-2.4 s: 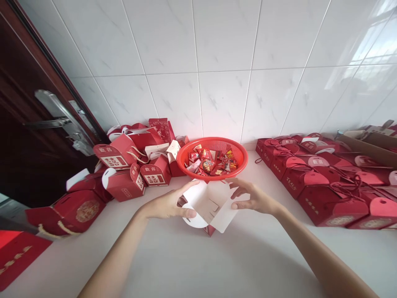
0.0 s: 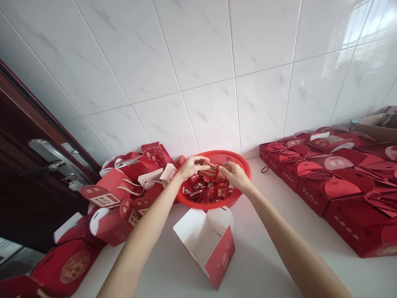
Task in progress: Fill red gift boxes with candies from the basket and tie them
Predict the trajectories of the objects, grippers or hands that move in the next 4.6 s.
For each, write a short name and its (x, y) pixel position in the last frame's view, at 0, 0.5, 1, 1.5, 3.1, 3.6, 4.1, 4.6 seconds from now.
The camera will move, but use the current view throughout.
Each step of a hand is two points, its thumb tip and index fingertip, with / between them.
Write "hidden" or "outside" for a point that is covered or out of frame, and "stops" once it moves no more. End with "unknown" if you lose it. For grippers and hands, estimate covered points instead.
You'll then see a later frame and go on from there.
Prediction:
red patterned candy packets: (214, 167) (220, 161) (223, 163) (227, 159) (236, 155) stops
left hand: (211, 168)/(210, 163) (211, 165)/(216, 155) (212, 162)/(215, 157) (208, 178)/(211, 172) (218, 190)/(227, 188) (212, 175)/(219, 169) (211, 169)/(220, 169) (220, 175)/(222, 176)
right hand: (219, 167)/(221, 170) (223, 164)/(228, 157) (220, 166)/(225, 163) (224, 164)/(231, 161) (232, 161)/(237, 158) stops

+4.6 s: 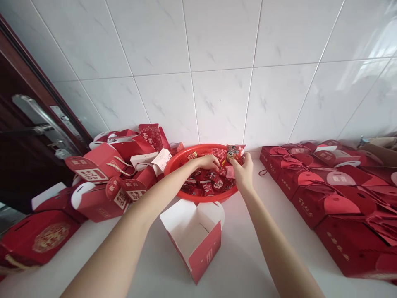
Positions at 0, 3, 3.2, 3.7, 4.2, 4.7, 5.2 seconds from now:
red patterned candy packets: (235, 153) (237, 152) (237, 152) (237, 152) (237, 152) (211, 156) (204, 184)
small red wrapped candies: hidden hidden hidden hidden hidden (196, 167) (188, 209)
right hand: (232, 159)/(236, 157) (233, 158)/(239, 156) (233, 157)/(239, 156) (233, 158)/(238, 155) (234, 156)/(238, 155) (210, 165)/(215, 153) (205, 199)/(206, 172)

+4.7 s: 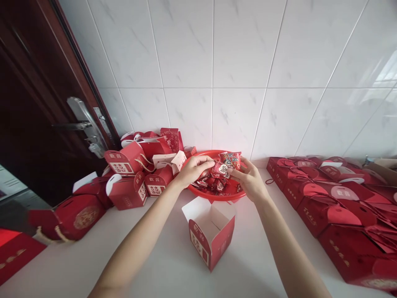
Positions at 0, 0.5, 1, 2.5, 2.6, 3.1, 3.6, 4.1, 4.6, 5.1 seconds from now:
red gift box with double-happiness label: (210, 232) (210, 232) (211, 239) (208, 245) (208, 245) (208, 246) (208, 246) (211, 242) (218, 254) (225, 254)
red patterned candy packets: (230, 161) (227, 182) (213, 199) (208, 242) (208, 242) (209, 243) (208, 258) (208, 258) (208, 258) hidden
small red wrapped candies: (214, 169) (208, 203) (204, 231) hidden hidden hidden hidden hidden hidden hidden
left hand: (215, 163)/(211, 170) (207, 210)/(220, 194) (192, 238)/(197, 213) (188, 249)/(204, 211) (188, 249)/(204, 212) (188, 250)/(204, 216) (190, 248)/(202, 216) (194, 247)/(205, 205) (201, 261)/(212, 216) (218, 271)/(233, 223)
right hand: (228, 168)/(230, 159) (226, 194)/(225, 173) (212, 207)/(215, 196) (218, 242)/(208, 239) (218, 242)/(208, 239) (220, 237)/(214, 234) (212, 242)/(206, 245) (233, 253)/(231, 260) (240, 267)/(241, 274) (235, 239)/(239, 216)

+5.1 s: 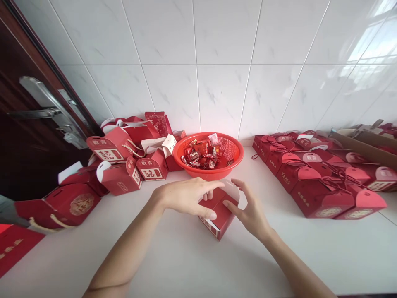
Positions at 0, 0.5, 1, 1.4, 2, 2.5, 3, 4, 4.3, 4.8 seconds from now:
red gift box with double-happiness label: (219, 212) (217, 213) (216, 213) (223, 209) (227, 209) (228, 208) (227, 207) (232, 204) (231, 204) (235, 202)
left hand: (214, 219)/(225, 187) (208, 209)/(211, 202) (211, 210)/(205, 201) (222, 203)/(217, 198) (225, 202)/(217, 204) (226, 203)/(216, 204) (226, 196)/(218, 201) (228, 192)/(223, 196) (226, 191)/(220, 196) (226, 185)/(223, 184)
right hand: (226, 199)/(229, 182) (224, 202)/(220, 196) (223, 203)/(219, 205) (229, 197)/(223, 194) (232, 195)/(230, 199) (230, 197)/(229, 201) (234, 187)/(231, 185) (235, 192)/(237, 193) (237, 192)/(239, 192) (238, 194)/(241, 193)

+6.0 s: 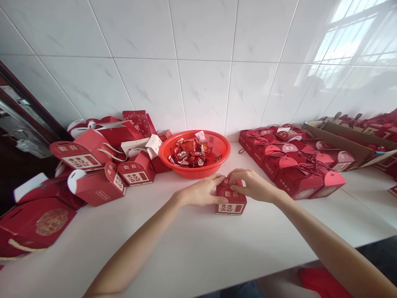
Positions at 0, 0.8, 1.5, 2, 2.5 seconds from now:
red gift box with double-happiness label: (230, 197) (232, 195) (233, 195) (248, 195) (255, 203)
left hand: (232, 203)/(233, 181) (231, 200)/(233, 178) (230, 200)/(235, 181) (242, 206)/(242, 177) (244, 221)/(242, 190)
right hand: (232, 185)/(230, 189) (236, 182)/(233, 183) (234, 189)/(233, 190) (253, 190)/(253, 189) (251, 213)/(245, 182)

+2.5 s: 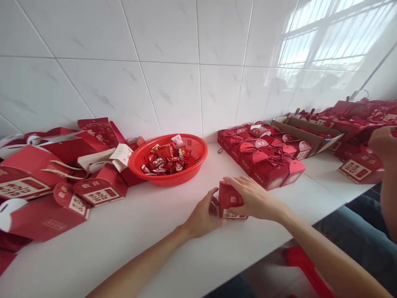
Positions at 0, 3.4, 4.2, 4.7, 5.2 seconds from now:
red gift box with round gold emblem: hidden hidden (110, 292) (156, 237) (186, 198)
right hand: (230, 212)/(222, 183) (211, 215)/(208, 220) (211, 215)/(209, 220) (187, 216)/(184, 207) (199, 190)/(198, 184)

